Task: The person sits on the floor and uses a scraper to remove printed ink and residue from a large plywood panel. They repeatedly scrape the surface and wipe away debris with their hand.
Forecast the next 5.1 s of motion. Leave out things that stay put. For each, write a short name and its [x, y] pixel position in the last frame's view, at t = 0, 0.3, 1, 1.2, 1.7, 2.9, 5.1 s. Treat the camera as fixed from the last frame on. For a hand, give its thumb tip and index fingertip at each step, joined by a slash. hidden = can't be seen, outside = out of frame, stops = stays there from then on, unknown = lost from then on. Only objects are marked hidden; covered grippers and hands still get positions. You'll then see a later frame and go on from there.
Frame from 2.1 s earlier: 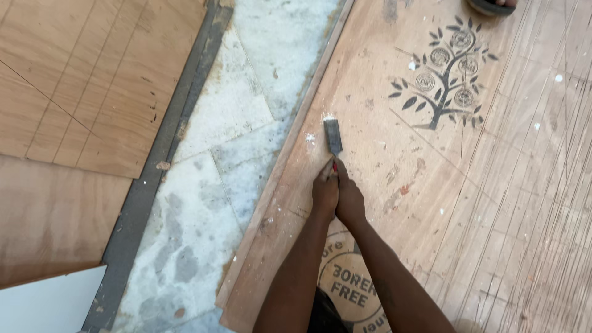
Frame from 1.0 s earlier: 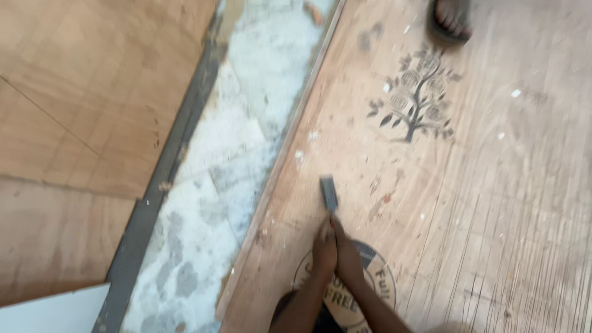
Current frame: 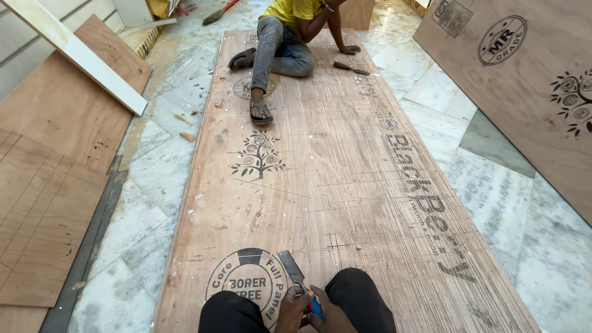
chisel with red and blue handle: [301, 284] [297, 282] [295, 278] [294, 282] [294, 277] [293, 270] [309, 268]
left hand: [310, 291]/[309, 293] [301, 281]/[303, 286] [274, 248]/[278, 249] [267, 246]/[270, 246] [265, 237]/[266, 242] [252, 238]/[260, 237] unknown
right hand: [311, 315]/[314, 285] [304, 312]/[305, 291] [306, 309]/[311, 298] [303, 309]/[308, 298] [303, 303]/[310, 294] [301, 296]/[309, 295] [310, 290]/[315, 291]

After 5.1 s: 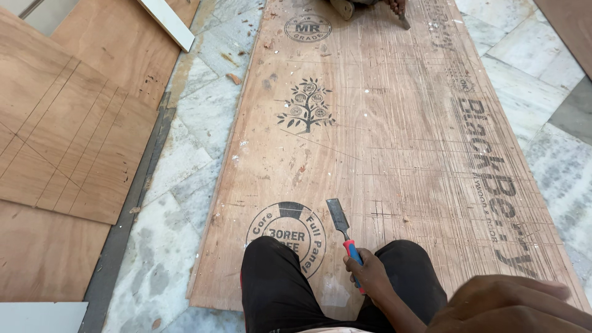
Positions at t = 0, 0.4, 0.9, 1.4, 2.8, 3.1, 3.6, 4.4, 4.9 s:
chisel with red and blue handle: [345, 234] [347, 222] [339, 200] [338, 189] [337, 170] [336, 171] [335, 168] [320, 160] [315, 143]
right hand: [344, 256]/[347, 257] [350, 254]/[351, 255] [342, 216]/[345, 200] [337, 205]/[341, 190] [333, 183]/[339, 169] [332, 183]/[339, 168] [334, 184]/[339, 171] [322, 172]/[325, 160] [319, 158]/[319, 156]

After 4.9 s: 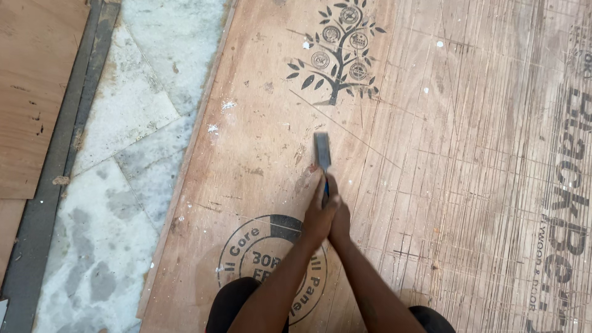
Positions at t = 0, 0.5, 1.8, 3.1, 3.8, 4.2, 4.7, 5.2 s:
chisel with red and blue handle: [325, 172] [308, 201] [306, 188] [305, 183] [302, 170] [290, 171] [272, 195] [271, 216]
left hand: [338, 195]/[322, 175] [321, 230]/[306, 207] [312, 220]/[302, 199] [311, 208]/[303, 187] [305, 198]/[297, 177] [294, 191]/[286, 170] [284, 223]/[275, 206] [282, 239]/[270, 220]
right hand: [325, 197]/[326, 186] [313, 232]/[313, 218] [303, 225]/[308, 214] [303, 213]/[312, 191] [300, 205]/[306, 187] [291, 197]/[296, 180] [279, 227]/[281, 202] [277, 249]/[284, 220]

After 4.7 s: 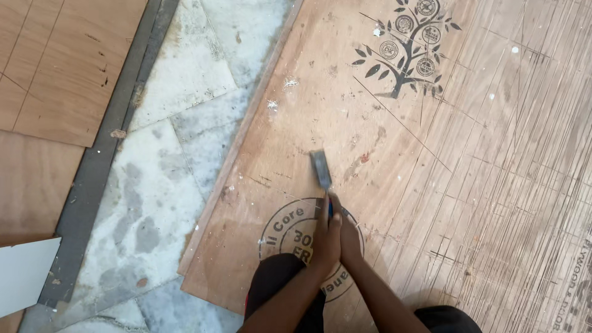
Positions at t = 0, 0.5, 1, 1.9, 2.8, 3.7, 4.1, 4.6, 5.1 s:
chisel with red and blue handle: [327, 189] [321, 208] [323, 187] [313, 191] [303, 185] [277, 184] [278, 189] [176, 314] outside
left hand: [338, 218]/[327, 199] [333, 233]/[320, 212] [332, 215]/[321, 197] [324, 211]/[312, 193] [318, 200]/[303, 183] [292, 216]/[277, 198] [288, 209]/[277, 200] [195, 323]/[190, 312] outside
right hand: [329, 221]/[334, 197] [322, 241]/[332, 214] [320, 224]/[326, 214] [314, 221]/[320, 199] [306, 215]/[312, 205] [287, 229]/[291, 213] [280, 223]/[283, 202] [334, 303]/[335, 276] outside

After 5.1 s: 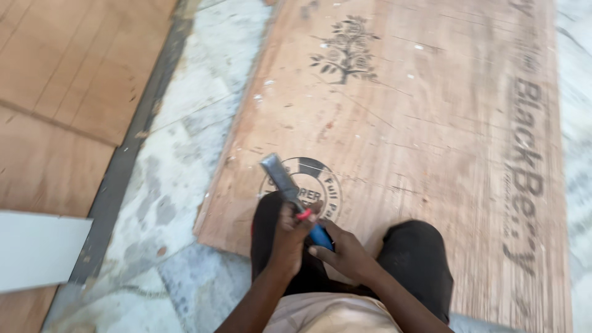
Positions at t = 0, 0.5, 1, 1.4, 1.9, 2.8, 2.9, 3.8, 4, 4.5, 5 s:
chisel with red and blue handle: [297, 203] [349, 266] [362, 269] [399, 197] [377, 176] [375, 174] [375, 175] [375, 174] [374, 176] [325, 206] [305, 194]
left hand: [311, 218]/[304, 208] [337, 241]/[341, 241] [275, 220]/[283, 217] [268, 210]/[263, 192] [341, 240]/[348, 217] [291, 183]/[283, 167] [290, 180]/[287, 170] [311, 212]/[295, 187] [306, 209]/[295, 184] [295, 198]/[279, 179] [312, 214]/[304, 196]
right hand: [317, 246]/[321, 225] [358, 300]/[365, 286] [379, 303]/[378, 288] [391, 219]/[395, 225] [375, 193]/[384, 183] [373, 190]/[382, 179] [373, 191]/[383, 180] [373, 190]/[382, 180] [372, 191]/[381, 180] [333, 222]/[335, 207] [313, 216]/[312, 201]

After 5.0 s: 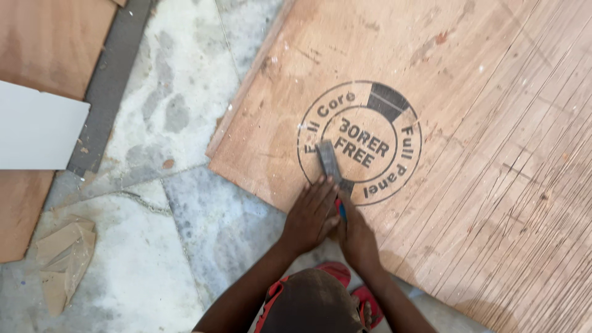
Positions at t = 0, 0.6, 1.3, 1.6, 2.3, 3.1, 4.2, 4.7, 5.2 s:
chisel with red and blue handle: [336, 186] [351, 197] [343, 218] [344, 228] [344, 208] [347, 217] [350, 204] [350, 219] [351, 215]
left hand: [337, 223]/[333, 192] [352, 220]/[352, 189] [340, 249]/[342, 217] [337, 259]/[343, 227] [340, 254]/[342, 221] [345, 259]/[347, 224] [350, 247]/[350, 213] stops
right hand: [338, 223]/[343, 198] [349, 219]/[357, 197] [344, 242]/[350, 222] [346, 255]/[351, 234] [344, 247]/[351, 228] [350, 251]/[355, 233] [352, 242]/[357, 221] stops

